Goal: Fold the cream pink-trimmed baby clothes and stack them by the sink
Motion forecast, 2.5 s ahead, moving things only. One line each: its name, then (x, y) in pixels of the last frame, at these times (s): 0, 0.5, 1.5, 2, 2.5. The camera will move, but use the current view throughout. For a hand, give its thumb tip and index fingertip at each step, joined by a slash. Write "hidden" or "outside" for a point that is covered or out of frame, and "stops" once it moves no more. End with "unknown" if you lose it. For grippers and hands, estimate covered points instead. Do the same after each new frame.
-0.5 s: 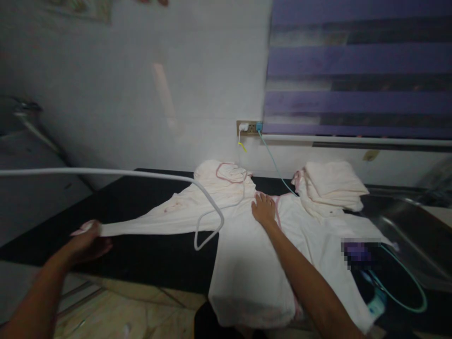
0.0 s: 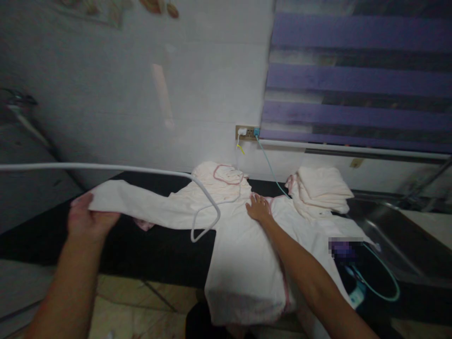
right hand: (248, 204)/(252, 196) (248, 201)/(246, 207) (321, 191)/(313, 194) (310, 208)/(307, 207) (316, 207)/(316, 205)

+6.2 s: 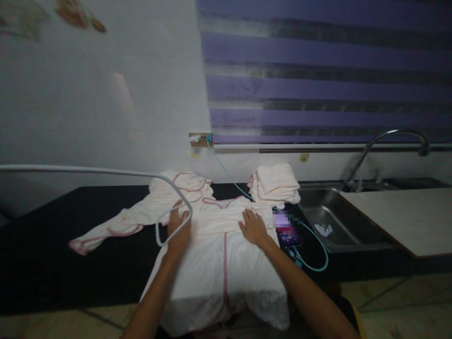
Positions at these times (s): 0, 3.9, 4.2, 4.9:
cream pink-trimmed baby garment: (222, 259) hidden (222, 270) (221, 259)

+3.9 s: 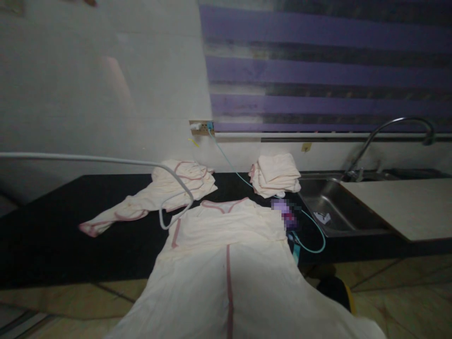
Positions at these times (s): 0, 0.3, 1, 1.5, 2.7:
cream pink-trimmed baby garment: hidden (225, 251) (223, 242) (217, 245) (222, 245)

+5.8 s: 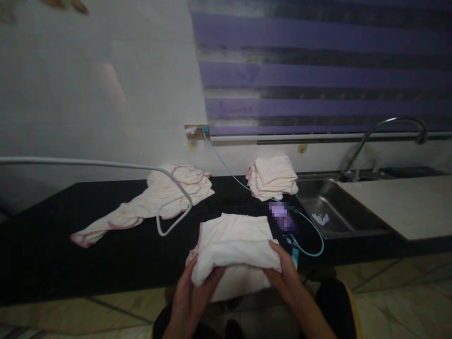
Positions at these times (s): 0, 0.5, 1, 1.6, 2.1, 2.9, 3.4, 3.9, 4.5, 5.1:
cream pink-trimmed baby garment: (234, 252) (232, 245) (233, 247) (232, 254) (224, 275) (227, 265) (233, 265) (229, 267) (244, 284) (287, 185)
left hand: (202, 259)/(201, 243) (227, 240)/(227, 227) (224, 271)/(227, 239) (187, 292)/(217, 266) (188, 266)/(188, 256) (212, 244)/(204, 247) unknown
right hand: (269, 241)/(264, 239) (246, 231)/(245, 222) (238, 274)/(240, 240) (273, 286)/(252, 267) (265, 254)/(260, 247) (247, 232)/(245, 231) (243, 242)/(243, 226) (251, 256)/(250, 249) (273, 280)/(272, 271) (306, 160)/(305, 158)

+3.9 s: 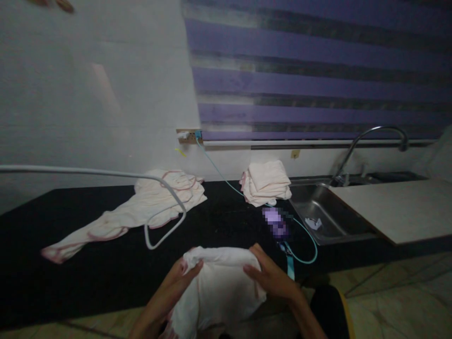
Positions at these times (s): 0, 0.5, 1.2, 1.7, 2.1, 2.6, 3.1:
cream pink-trimmed baby garment: (220, 282) (237, 300) (280, 194) (264, 174) (268, 179) (265, 179) (264, 175)
left hand: (206, 260)/(201, 260) (215, 295)/(208, 294) (257, 178)/(260, 177) (253, 185)/(254, 183) (222, 213)/(225, 208) (220, 213)/(215, 204) (218, 214)/(215, 205)
right hand: (244, 268)/(243, 261) (267, 294)/(266, 284) (298, 168)/(298, 165) (263, 165)/(264, 163) (262, 169)/(263, 167) (262, 169)/(264, 167) (221, 204)/(222, 199)

